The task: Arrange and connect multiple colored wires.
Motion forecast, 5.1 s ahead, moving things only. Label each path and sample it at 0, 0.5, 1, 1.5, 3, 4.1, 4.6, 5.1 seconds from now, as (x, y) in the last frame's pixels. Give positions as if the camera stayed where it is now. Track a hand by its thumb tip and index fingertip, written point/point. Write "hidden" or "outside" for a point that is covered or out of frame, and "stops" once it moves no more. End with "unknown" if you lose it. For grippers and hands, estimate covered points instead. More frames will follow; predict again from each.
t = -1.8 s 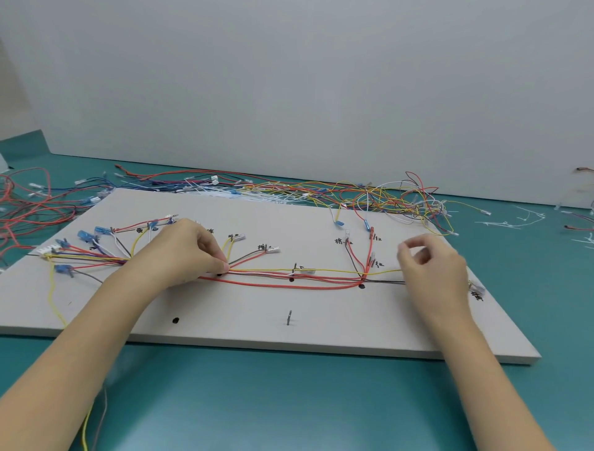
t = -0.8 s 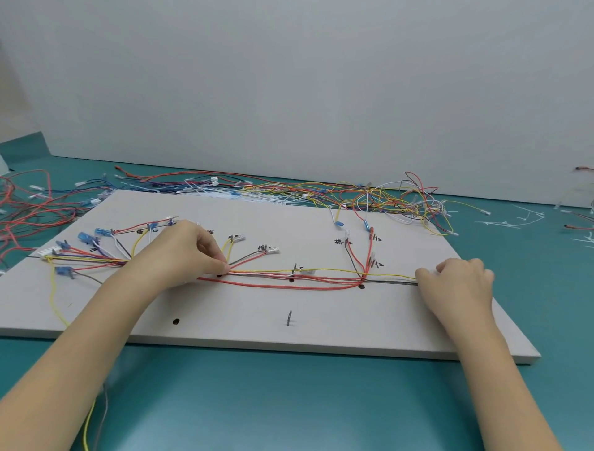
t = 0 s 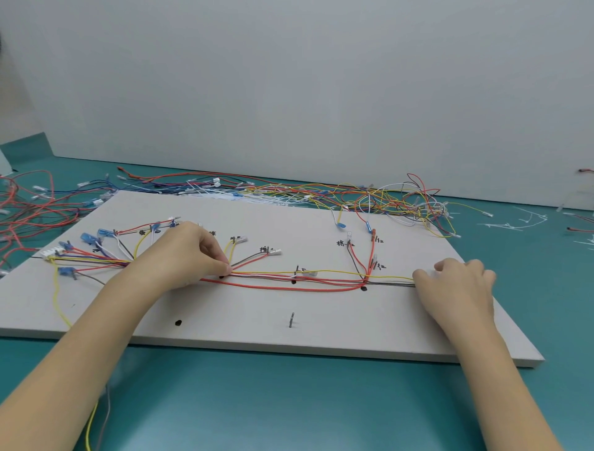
right hand: (427, 270)/(439, 268) (432, 267)/(449, 267) (445, 267)/(456, 267) (467, 283)/(468, 262) (468, 286)/(462, 262) (485, 287)/(468, 272) (420, 264)/(407, 258) (370, 259)/(365, 268)

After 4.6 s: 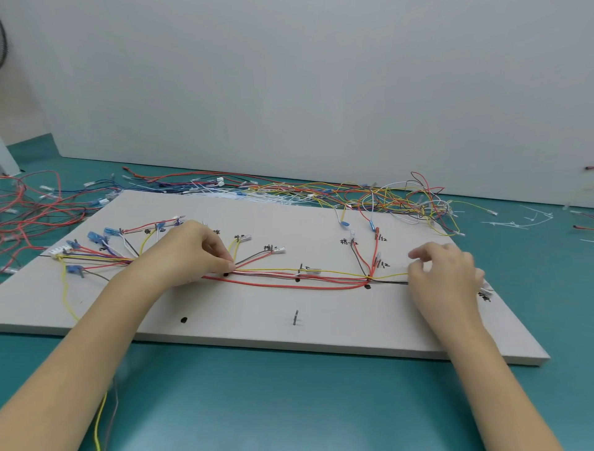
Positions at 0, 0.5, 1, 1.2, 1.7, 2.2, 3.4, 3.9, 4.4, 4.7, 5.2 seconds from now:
white wiring board: (275, 266) (275, 266) (275, 266) (275, 266) (275, 266) (275, 266) (274, 266) (292, 271) (362, 283) stops
multicolored wire bundle: (263, 274) (262, 274) (262, 274) (262, 274) (270, 275) (271, 275) (261, 275) (280, 280) (352, 293) stops
left hand: (235, 265)/(231, 268) (235, 266)/(231, 268) (233, 266)/(229, 268) (234, 265)/(229, 268) (276, 267)/(278, 269) (274, 256)/(276, 264) (201, 268)/(195, 264) (218, 273)/(218, 270) (291, 287)/(286, 288) stops
right hand: (424, 263)/(411, 256) (373, 258)/(368, 266) (364, 266)/(362, 270) (364, 268)/(367, 276) (362, 272)/(358, 272) (352, 272)/(351, 276) (365, 268)/(367, 278) (384, 276)/(387, 285) (384, 264)/(395, 275) (380, 278)/(385, 283) (385, 289)/(392, 290)

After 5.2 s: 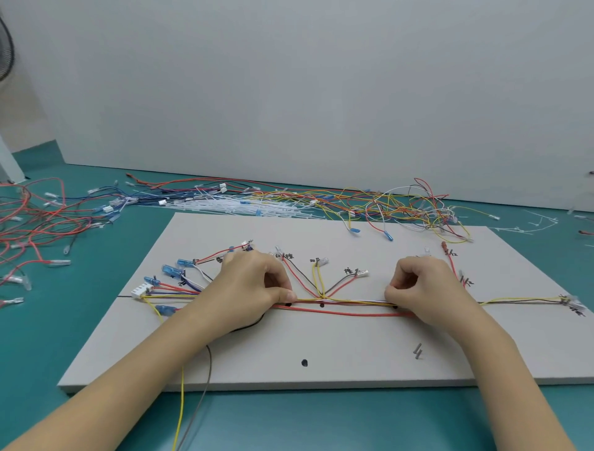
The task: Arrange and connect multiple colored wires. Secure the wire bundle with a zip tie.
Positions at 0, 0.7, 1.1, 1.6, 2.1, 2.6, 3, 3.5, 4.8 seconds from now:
white wiring board: (368, 292) (385, 299) stops
multicolored wire bundle: (356, 303) (373, 311) (373, 310) (373, 310) (373, 310) (374, 311) (374, 311) (374, 312) (368, 311)
small bunch of white zip ties: hidden hidden hidden (218, 203) (218, 169) (276, 235) (297, 244) (292, 241) (292, 241)
single white zip tie: hidden hidden hidden hidden hidden hidden hidden (268, 242) (300, 241)
left hand: (298, 295)/(292, 297) (272, 230)/(271, 224) (206, 211)/(210, 220) (213, 204)/(212, 220) (203, 182)/(200, 195) (261, 226)/(263, 214) (279, 240)/(284, 247) (263, 236)/(265, 238) (277, 251)/(279, 252)
right hand: (389, 296)/(396, 298) (382, 284)/(387, 292) (379, 283)/(383, 292) (379, 288)/(384, 295) (381, 287)/(384, 294) (382, 289)/(385, 296) (383, 288)/(385, 295) (381, 288)/(385, 296) (325, 225)/(320, 228)

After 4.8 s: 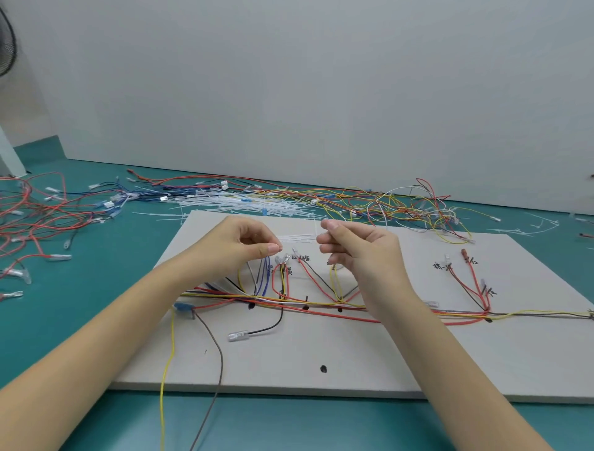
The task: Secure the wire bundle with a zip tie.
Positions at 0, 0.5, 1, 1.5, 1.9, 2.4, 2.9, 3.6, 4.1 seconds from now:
multicolored wire bundle: (366, 309) (366, 309) (366, 309) (366, 309) (366, 309) (366, 309) (327, 306) (373, 309) (373, 309)
single white zip tie: (302, 238) (335, 242) (319, 241) (307, 249) (302, 251) (288, 260) (278, 260) (256, 267) (250, 274)
left hand: (278, 248)/(280, 249) (228, 267)/(234, 265) (274, 253)/(283, 242) (294, 269)/(292, 268) (293, 266)/(292, 266) (284, 272)/(283, 269) (247, 303)/(253, 292) (243, 298)/(248, 299) (245, 297)/(248, 296)
right hand: (327, 222)/(321, 225) (340, 235)/(335, 230) (325, 248)/(324, 236) (325, 239)/(319, 234) (326, 235)/(314, 233) (300, 251)/(294, 250) (284, 249)/(284, 245) (262, 259)/(259, 255) (255, 265)/(249, 262)

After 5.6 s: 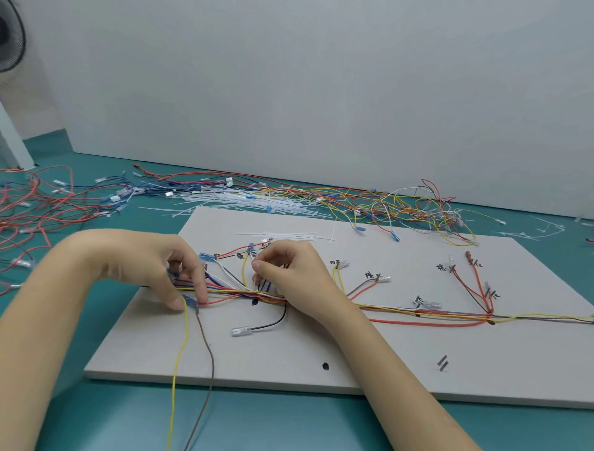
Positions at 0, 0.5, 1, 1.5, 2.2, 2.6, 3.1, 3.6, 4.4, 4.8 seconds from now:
long yellow wire: (175, 375) (240, 361) (285, 356) (293, 361) stops
left hand: (180, 318)/(202, 303) (260, 270)/(270, 264) (259, 287)/(252, 269) (260, 296)/(245, 280) (244, 290)/(249, 288) (244, 319)/(262, 307) (254, 336)/(261, 307) (252, 331)/(261, 308) (241, 306)/(237, 314) (243, 306)/(237, 303)

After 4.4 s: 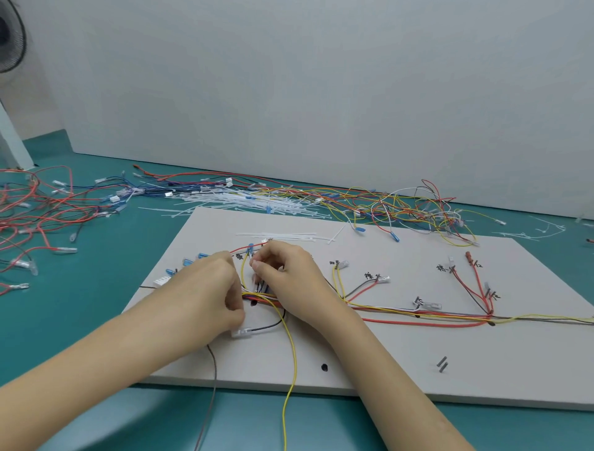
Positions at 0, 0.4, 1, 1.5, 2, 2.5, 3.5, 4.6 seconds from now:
single white zip tie: (248, 284) (247, 281) (248, 282) (249, 268) (251, 276) stops
left hand: (240, 307)/(236, 315) (242, 307)/(236, 304) (243, 300)/(238, 294) (231, 296)/(247, 285) (236, 294)/(233, 286) (237, 303)/(237, 304) (252, 280)/(256, 277) (249, 273)/(220, 263)

